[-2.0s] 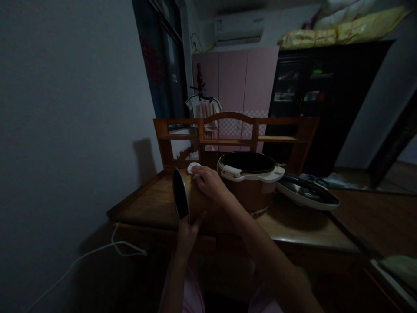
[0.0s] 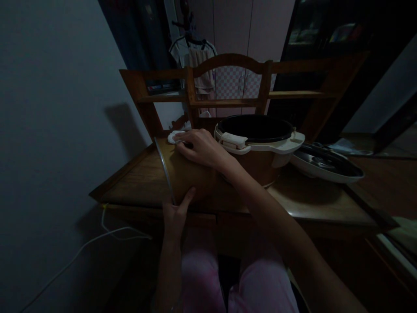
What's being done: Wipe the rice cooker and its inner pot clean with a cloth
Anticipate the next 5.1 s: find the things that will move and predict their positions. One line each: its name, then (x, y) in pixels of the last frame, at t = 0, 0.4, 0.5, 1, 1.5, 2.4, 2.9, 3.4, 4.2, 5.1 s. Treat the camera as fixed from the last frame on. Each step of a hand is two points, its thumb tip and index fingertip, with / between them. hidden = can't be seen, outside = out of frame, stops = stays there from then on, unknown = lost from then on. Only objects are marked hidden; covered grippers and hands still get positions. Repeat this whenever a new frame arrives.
golden inner pot: (186, 170) (187, 174) (185, 173) (185, 172) (187, 171) (184, 170) (184, 173) (185, 175) (191, 176) (192, 176)
white wiping cloth: hidden (181, 139) (184, 142) (204, 154) (214, 158) (224, 174) (211, 163) (216, 170) (228, 170) hidden
left hand: (195, 189)/(185, 181) (201, 192)/(197, 190) (202, 192)/(197, 190) (197, 194)/(190, 189) (202, 202)/(199, 199) (192, 202)/(192, 197) (198, 206)/(199, 202) (198, 207)/(204, 203) (196, 212)/(196, 209) (194, 213)/(196, 213)

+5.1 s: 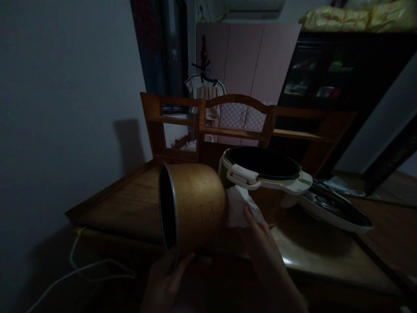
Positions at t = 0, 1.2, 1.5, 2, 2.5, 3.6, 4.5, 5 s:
golden inner pot: (193, 206) (189, 211) (189, 211) (188, 211) (189, 209) (187, 204) stops
white wiping cloth: hidden (193, 172) (192, 178) (197, 182) (198, 186) (225, 226) (226, 209) (233, 208)
left hand: (189, 257)/(191, 255) (189, 254)/(188, 266) (188, 253)/(188, 261) (188, 252)/(189, 245) (188, 248)/(186, 241) (188, 247)/(185, 240) (192, 247)/(186, 239) (192, 245)/(184, 240)

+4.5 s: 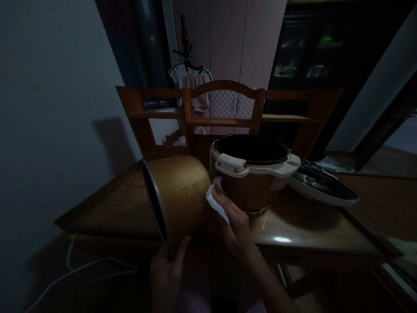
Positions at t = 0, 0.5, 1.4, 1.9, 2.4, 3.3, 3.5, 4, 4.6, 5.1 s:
white wiping cloth: (216, 199) (223, 197) (210, 202) (214, 207) (210, 191) (211, 204) (212, 206) (203, 201) (203, 208) (209, 215)
right hand: (221, 214)/(215, 193) (226, 206)/(222, 189) (217, 222)/(209, 196) (220, 228)/(214, 202) (215, 210)/(210, 186) (217, 224)/(211, 199) (219, 226)/(213, 200) (209, 225)/(200, 194) (210, 235)/(201, 201) (215, 239)/(208, 208)

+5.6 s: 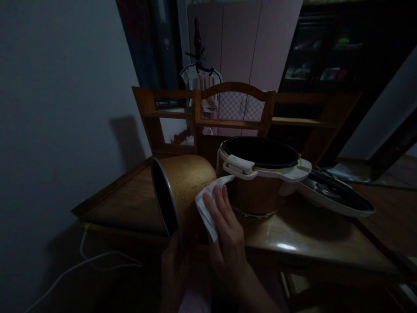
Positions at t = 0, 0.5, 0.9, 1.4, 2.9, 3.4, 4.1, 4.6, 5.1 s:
white wiping cloth: (210, 203) (211, 197) (216, 193) (208, 201) (203, 199) (200, 202) (219, 197) (221, 191) (215, 192)
right hand: (214, 228)/(209, 197) (220, 219)/(212, 194) (225, 213)/(215, 193) (210, 224)/(209, 193) (206, 222)/(201, 194) (206, 227)/(200, 199) (225, 213)/(220, 191) (226, 205)/(222, 183) (220, 209)/(213, 185)

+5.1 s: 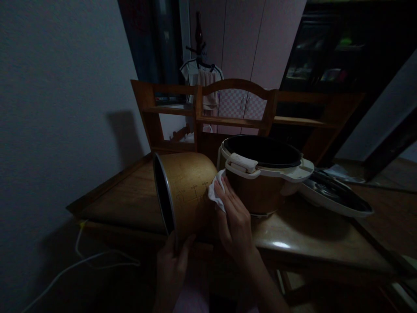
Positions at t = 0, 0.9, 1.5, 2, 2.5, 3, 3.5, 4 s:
white wiping cloth: (217, 190) (225, 203) (221, 190) (223, 198) (215, 185) (209, 198) (192, 200) (203, 215)
right hand: (223, 208)/(216, 184) (229, 221)/(226, 198) (225, 208)/(220, 185) (228, 216)/(223, 195) (220, 202)/(215, 180) (214, 221)/(209, 195) (193, 230)/(185, 199) (208, 243)/(199, 217)

